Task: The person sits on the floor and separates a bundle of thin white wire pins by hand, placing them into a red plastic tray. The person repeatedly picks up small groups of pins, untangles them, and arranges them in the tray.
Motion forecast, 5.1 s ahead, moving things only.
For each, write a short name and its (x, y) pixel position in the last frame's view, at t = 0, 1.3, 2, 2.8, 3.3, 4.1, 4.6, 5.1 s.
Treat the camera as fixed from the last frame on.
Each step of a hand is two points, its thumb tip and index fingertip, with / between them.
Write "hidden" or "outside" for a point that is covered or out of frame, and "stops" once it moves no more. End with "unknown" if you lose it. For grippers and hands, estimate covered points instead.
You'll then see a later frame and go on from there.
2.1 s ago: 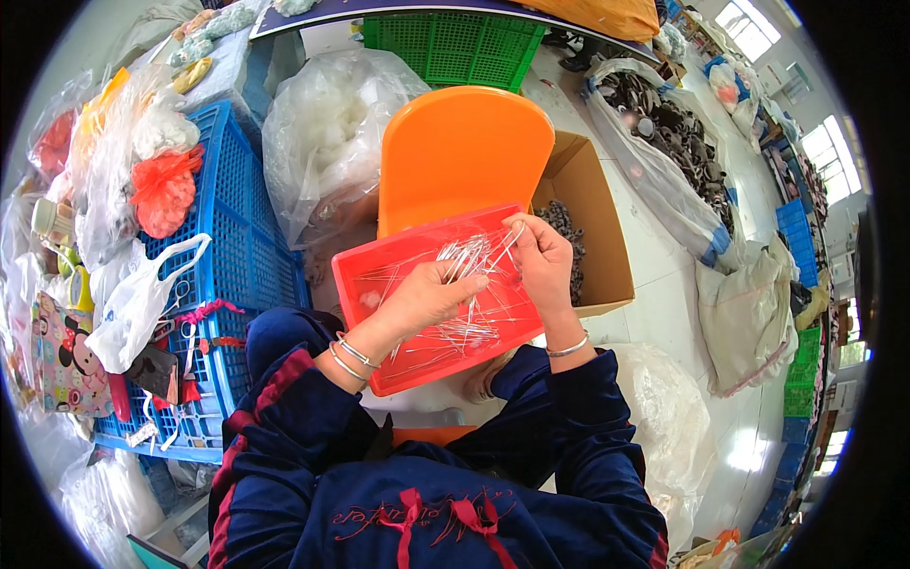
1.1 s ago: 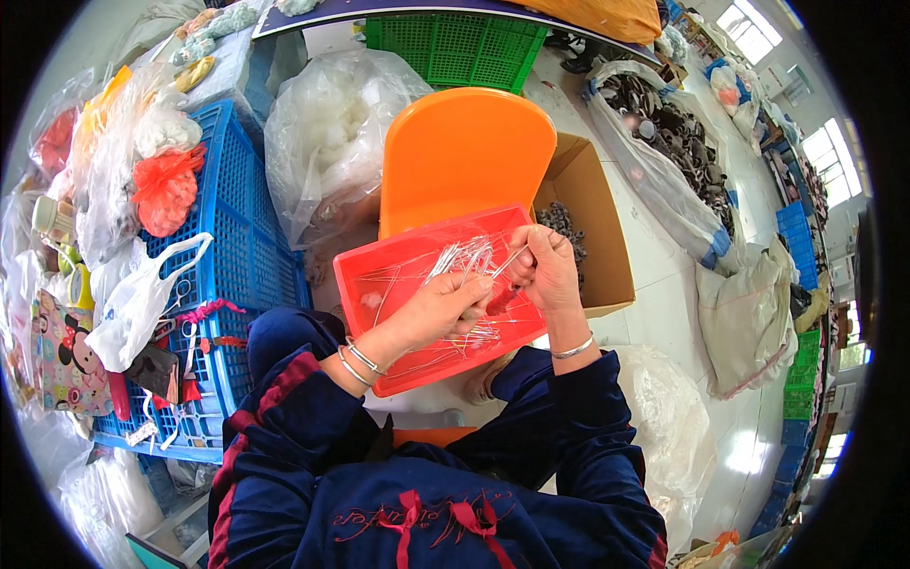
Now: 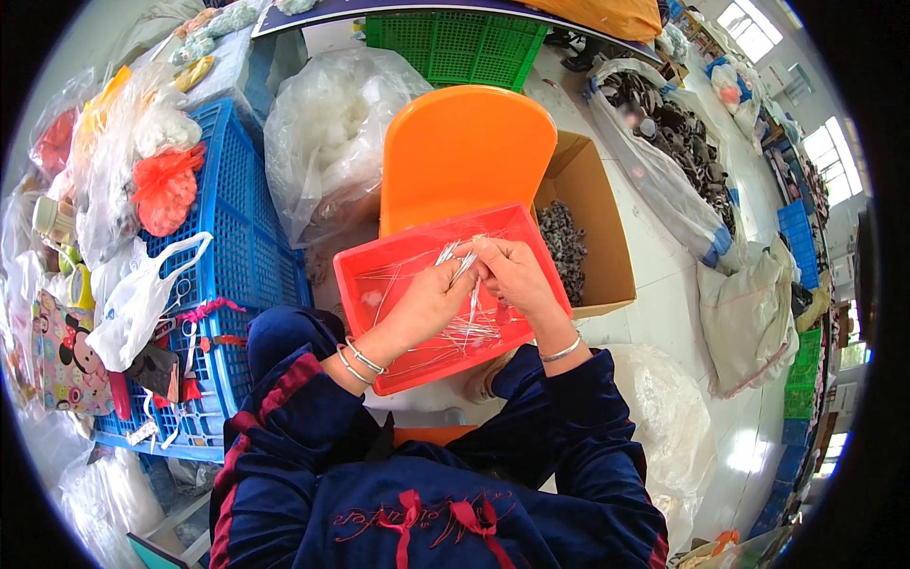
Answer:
large bundle of white wire pins: (444, 257) (444, 257) (444, 257) (426, 294) (425, 282) (449, 276) (423, 264) (390, 275)
small bunch of white wire pins: (465, 265) (480, 268) (501, 252) hidden hidden hidden hidden hidden
small bunch of white wire pins: hidden hidden hidden hidden hidden hidden (540, 209) (498, 242)
left hand: (471, 273)/(468, 286) (480, 267)/(472, 294) (481, 278)/(486, 302) (430, 282)/(417, 281) (421, 286)/(414, 278) (450, 284)/(449, 286) (429, 282)/(423, 294) (403, 267)/(399, 283)
right hand: (478, 242)/(461, 258) (491, 246)/(477, 264) (537, 218)/(503, 230) (518, 247)/(522, 241) (519, 237)/(516, 236) (458, 254)/(457, 261) (584, 186)/(577, 201) (516, 213)/(520, 233)

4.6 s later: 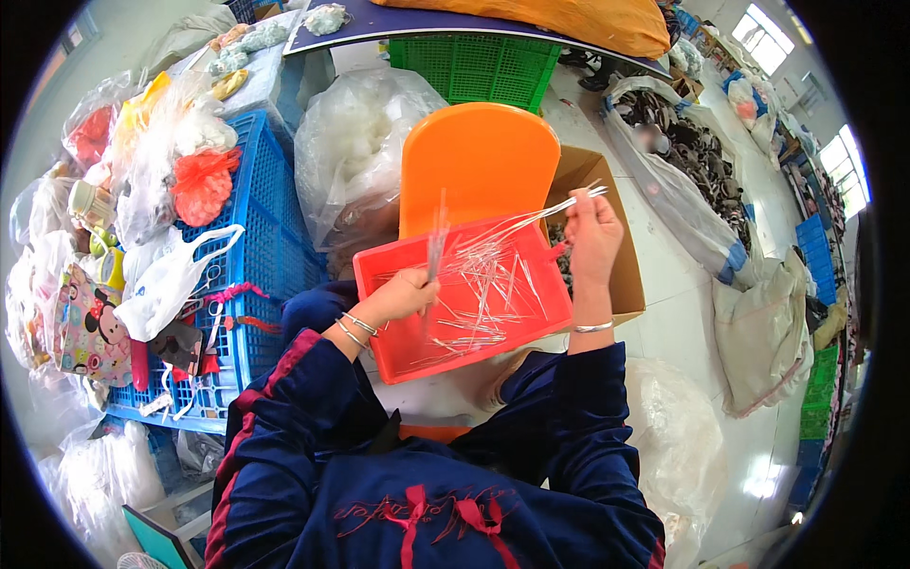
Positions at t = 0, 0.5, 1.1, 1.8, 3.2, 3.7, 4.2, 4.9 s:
large bundle of white wire pins: (434, 265) (402, 275) (424, 227) stops
small bunch of white wire pins: (540, 215) (502, 245) (474, 252) (487, 243) (504, 248) (497, 253) (515, 238) (516, 238)
left hand: (439, 284)/(434, 295) (417, 270)/(413, 286) (479, 271)/(481, 265) (487, 264)/(480, 262) (487, 264)/(485, 259) (490, 272)/(488, 269) (497, 256)/(501, 270) (494, 260)/(500, 279)
right hand: (581, 192)/(575, 207) (518, 219)/(523, 237) (480, 248)/(481, 250) (496, 240)/(493, 243) (559, 211)/(542, 218) (507, 233)/(496, 240) (543, 216)/(531, 220) (549, 210)/(525, 221)

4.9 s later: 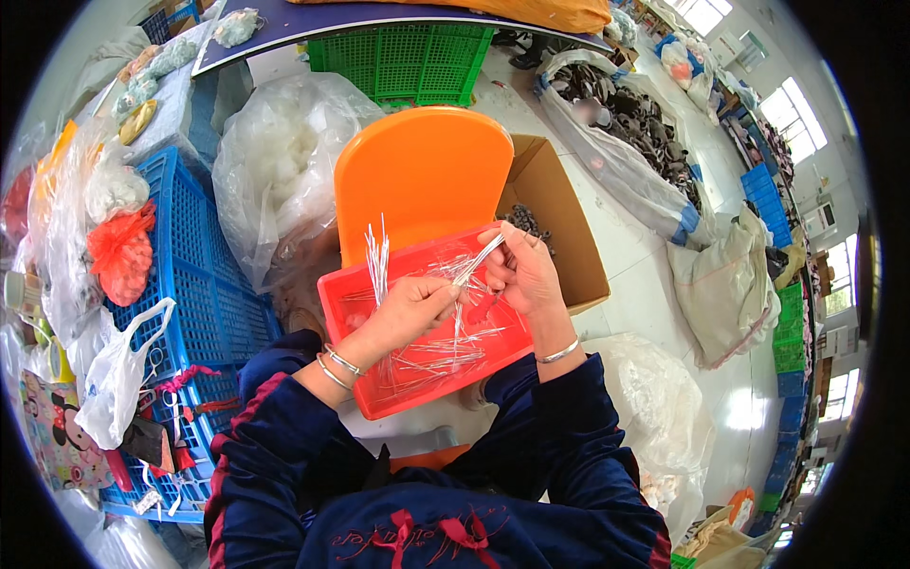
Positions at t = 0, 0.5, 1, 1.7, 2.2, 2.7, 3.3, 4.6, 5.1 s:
small bunch of white wire pins: (476, 262) (465, 267) (464, 273) (447, 294) (428, 297) (441, 310) (440, 298) (450, 273) (450, 275)
left hand: (455, 289)/(464, 307) (451, 279)/(462, 299) (452, 284)/(458, 297) (451, 297)/(458, 306) (442, 263)/(455, 274) (439, 274)/(451, 258) (442, 276)/(452, 287) (427, 270)/(434, 289) (438, 276)/(446, 290)
right hand: (509, 225)/(484, 241) (483, 237)/(469, 250) (491, 233)/(478, 245) (451, 286)/(448, 277) (463, 263)/(461, 279) (450, 274)/(454, 294) (474, 253)/(458, 267) (496, 239)/(489, 247) (471, 254)/(461, 257)

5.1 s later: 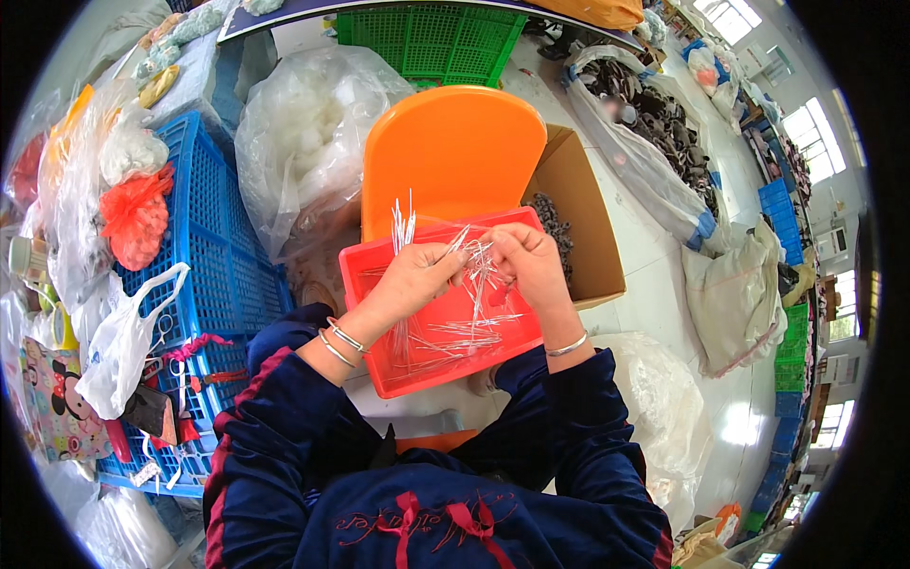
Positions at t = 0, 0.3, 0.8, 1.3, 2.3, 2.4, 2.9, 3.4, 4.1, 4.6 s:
left hand: (464, 255)/(470, 271) (464, 246)/(467, 275) (462, 257)/(450, 279) (463, 257)/(451, 276) (474, 272)/(461, 299) (470, 269)/(461, 293) (478, 274)/(480, 292) (483, 273)/(487, 297) (465, 264)/(482, 291) (465, 253)/(469, 260)
right hand: (498, 236)/(488, 238) (528, 225)/(517, 237) (532, 217)/(514, 223) (532, 220)/(509, 227) (520, 219)/(494, 223) (519, 218)/(499, 220) (499, 229)/(484, 221) (512, 230)/(494, 239) (510, 234)/(505, 225) (507, 242)/(499, 242)

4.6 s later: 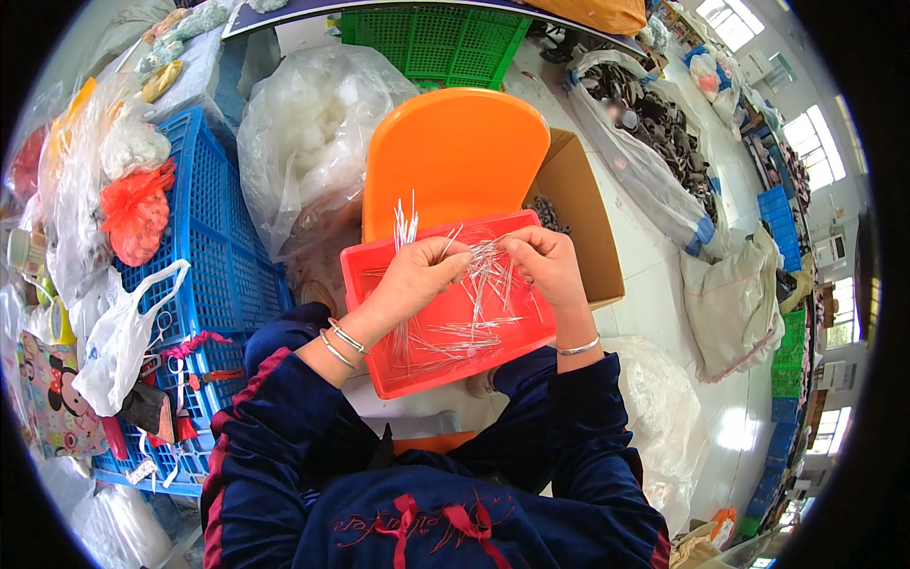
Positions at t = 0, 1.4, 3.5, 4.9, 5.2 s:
small bunch of white wire pins: (479, 252) (481, 261) (476, 277) (475, 288) (478, 288)
left hand: (468, 254)/(471, 262) (464, 258)/(478, 283) (442, 235)/(473, 273) (483, 275)/(473, 295) (485, 281)/(486, 304)
right hand: (510, 244)/(501, 244) (501, 244)/(493, 233) (507, 245)/(494, 251) (493, 238)/(471, 256) (498, 241)/(474, 258)

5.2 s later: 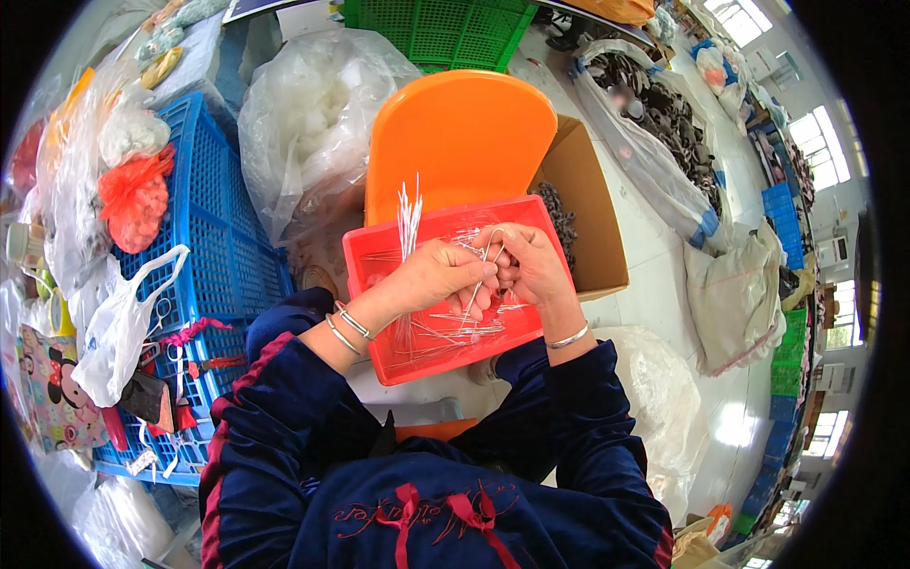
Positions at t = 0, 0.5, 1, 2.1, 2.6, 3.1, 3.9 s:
large bundle of white wire pins: (408, 249) (408, 249) (408, 249) (408, 249) (409, 260) (453, 254) (401, 255)
small bunch of white wire pins: (483, 273) (492, 278) (494, 278) (499, 264) hidden hidden hidden
left hand: (490, 267)/(490, 290) (493, 293)/(493, 316) (493, 302)/(493, 327) (493, 289)/(478, 317) (420, 253)/(407, 266) (459, 257)/(454, 273) (409, 253)/(391, 269)
right hand: (503, 225)/(479, 242) (517, 218)/(501, 242) (509, 225)/(498, 245) (511, 223)/(520, 247) (497, 233)/(501, 245) (464, 236)/(467, 250) (603, 195)/(590, 197)

